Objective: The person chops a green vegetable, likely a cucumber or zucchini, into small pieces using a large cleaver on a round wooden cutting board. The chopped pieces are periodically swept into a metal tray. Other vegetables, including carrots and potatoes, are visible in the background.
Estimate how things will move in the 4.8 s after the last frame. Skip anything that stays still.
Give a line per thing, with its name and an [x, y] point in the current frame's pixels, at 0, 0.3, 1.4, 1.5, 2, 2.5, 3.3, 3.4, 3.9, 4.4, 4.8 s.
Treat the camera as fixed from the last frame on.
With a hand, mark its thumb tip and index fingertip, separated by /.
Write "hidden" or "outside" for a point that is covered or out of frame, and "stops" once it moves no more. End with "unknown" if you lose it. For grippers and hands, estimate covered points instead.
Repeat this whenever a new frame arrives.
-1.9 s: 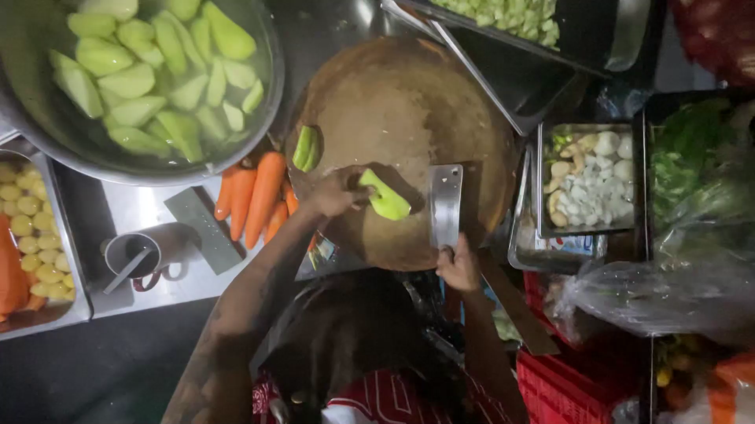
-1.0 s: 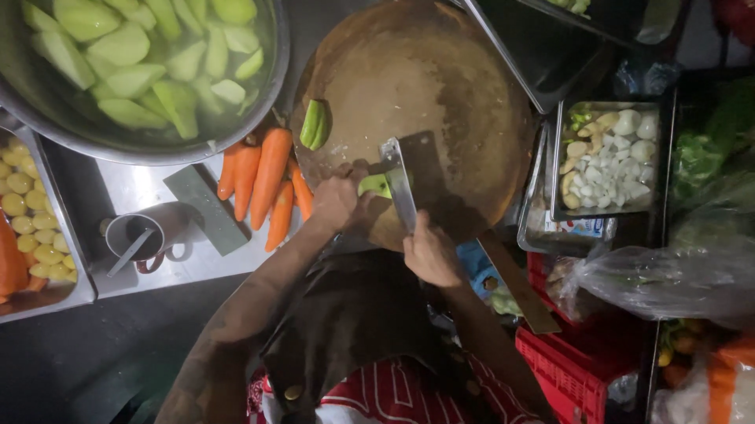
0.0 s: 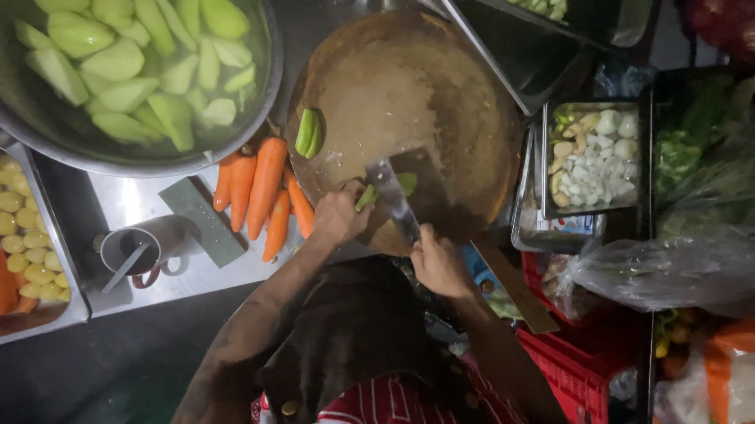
steel cleaver with wooden handle: [394, 203] [380, 197] [450, 166] [454, 173] [450, 187] [405, 189] [427, 179] [441, 175] [435, 159] stops
left hand: [372, 204]/[366, 191] [368, 202]/[360, 190] [397, 178]/[395, 159] [398, 171]/[398, 150] [409, 160]/[405, 152] [362, 172]/[361, 166] [353, 186]/[350, 165] [358, 181]/[361, 162] [357, 168]/[354, 146] [286, 198]/[277, 192] [329, 199]/[335, 189]
right hand: [415, 250]/[420, 233] [396, 254]/[404, 227] [446, 213]/[445, 203] [454, 215]/[452, 212] [452, 227]/[457, 218] [428, 235]/[428, 224] [436, 227]/[442, 215] [444, 221]/[450, 202] [444, 207]/[454, 190] [445, 231]/[450, 222] [462, 232]/[471, 223]

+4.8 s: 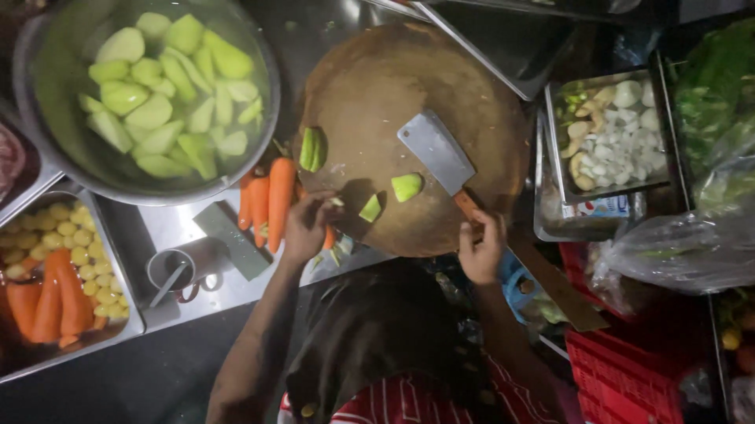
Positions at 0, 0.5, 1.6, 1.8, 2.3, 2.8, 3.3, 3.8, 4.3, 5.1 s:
steel cleaver with wooden handle: [439, 157] [439, 157] [439, 157] [439, 157] [439, 157] [439, 157] [439, 157] [444, 168] [413, 207] [392, 197]
left hand: [332, 205]/[337, 194] [368, 233]/[374, 221] [366, 214]/[365, 194] [369, 212]/[364, 200] [372, 216]/[362, 198] [374, 215]/[360, 193] [361, 213]/[357, 204] [381, 211]/[371, 190] [381, 212]/[371, 190] [376, 207]/[374, 199]
right hand: [467, 224]/[474, 213] [382, 242]/[378, 225] [447, 287]/[448, 290] [417, 304]/[412, 303] [375, 292]/[364, 286] [374, 290]/[363, 286] [440, 227]/[446, 210] [448, 226]/[456, 210] [428, 255]/[437, 235] [407, 246]/[418, 228]

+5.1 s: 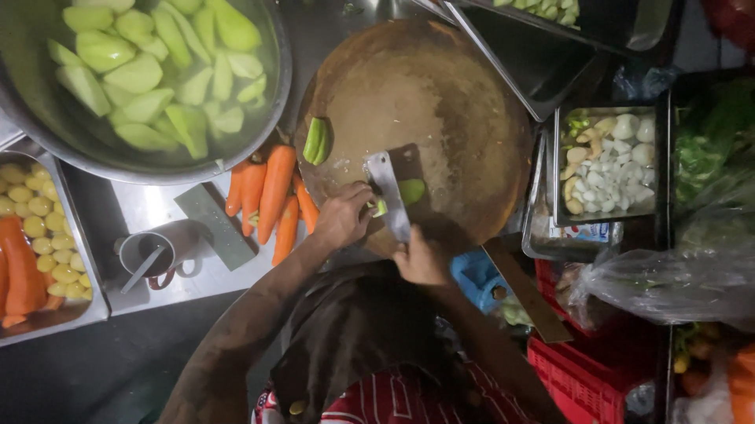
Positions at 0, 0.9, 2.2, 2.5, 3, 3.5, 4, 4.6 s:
steel cleaver with wooden handle: [389, 199] [390, 189] [399, 187] [391, 193] [382, 186] [436, 179] [376, 201] [382, 192]
tapered green chayote piece: [379, 206] [380, 207] [385, 215] [381, 220] [376, 220] [392, 194] [338, 196] [372, 211]
left hand: [376, 211]/[375, 203] [379, 209]/[378, 204] [387, 229]/[381, 207] [382, 228]/[383, 215] [381, 229]/[380, 219] [396, 205]/[397, 182] [335, 201]/[333, 189] [370, 202]/[368, 195]
right hand: [401, 252]/[413, 235] [408, 237]/[417, 228] [413, 237]/[425, 225] [404, 243]/[416, 233] [390, 240]/[401, 235] [426, 228]/[431, 228] [390, 248]/[393, 248] [400, 238]/[410, 227]

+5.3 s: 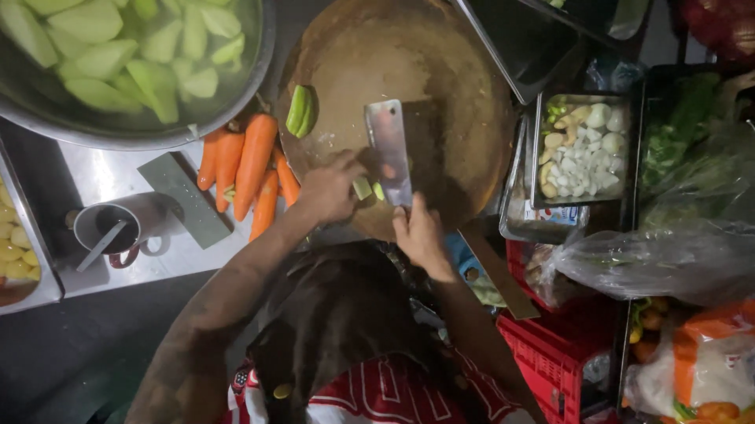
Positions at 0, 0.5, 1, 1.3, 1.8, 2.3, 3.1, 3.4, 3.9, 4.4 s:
steel cleaver with wooden handle: [390, 155] [382, 165] [367, 163] [361, 166] [400, 158] [431, 225] [370, 204] [369, 184] [463, 219] [462, 215]
tapered green chayote piece: [362, 187] [364, 189] [363, 191] [360, 198] hidden hidden hidden hidden outside hidden
left hand: [357, 191]/[364, 170] [366, 202]/[363, 183] [359, 199]/[359, 192] [359, 198]/[355, 195] [370, 165]/[384, 163] [393, 202]/[386, 179] [379, 188]/[369, 159] [352, 135]/[345, 127] outside [419, 166]/[419, 133]
right hand: [399, 211]/[411, 201] [395, 214]/[404, 206] [380, 213]/[391, 206] [371, 213]/[380, 210] [408, 207]/[409, 187] [443, 259]/[441, 256] [368, 250]/[372, 229] [378, 248]/[384, 227] [452, 274]/[450, 266] [452, 266]/[452, 257]

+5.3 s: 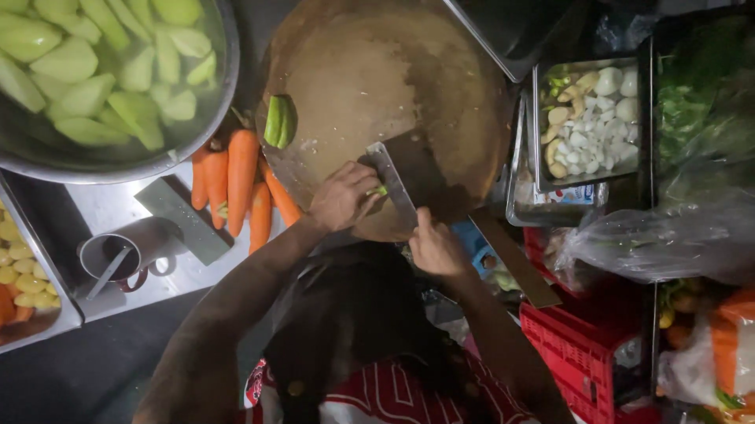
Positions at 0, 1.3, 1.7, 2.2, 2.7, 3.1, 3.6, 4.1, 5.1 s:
steel cleaver with wooden handle: [394, 188] [381, 178] [387, 185] [397, 168] [417, 189] [401, 193] [398, 188] [386, 175] [404, 173]
left hand: [380, 195]/[378, 187] [372, 191]/[374, 187] [371, 191]/[372, 189] [371, 195]/[372, 187] [383, 199]/[377, 167] [376, 195]/[374, 180] [372, 196]/[373, 182] [368, 197]/[369, 183] [354, 163]/[358, 157]
right hand: [417, 240]/[420, 215] [399, 226]/[408, 201] [409, 234]/[416, 207] [411, 221]/[420, 201] [427, 229]/[436, 216] [414, 232]/[422, 220] [412, 230]/[424, 213] [401, 222]/[411, 204] [409, 215]/[401, 202]

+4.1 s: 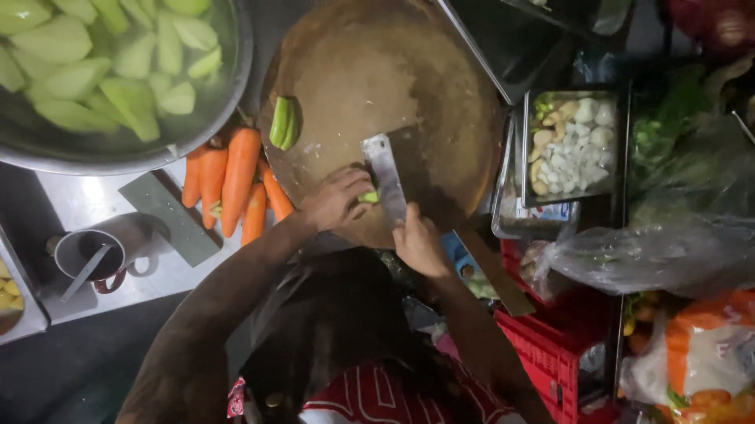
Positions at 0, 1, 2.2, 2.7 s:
steel cleaver with wooden handle: [386, 181] [409, 182] [408, 204] [441, 221]
rounded green chayote chunk: [368, 197] [369, 189] [357, 123] hidden
left hand: [370, 203]/[371, 189] [362, 169]/[363, 162] [344, 99]/[358, 94] outside
right hand: [399, 229]/[408, 211] [411, 222]/[403, 209] [406, 255]/[413, 237] [439, 261]/[438, 258]

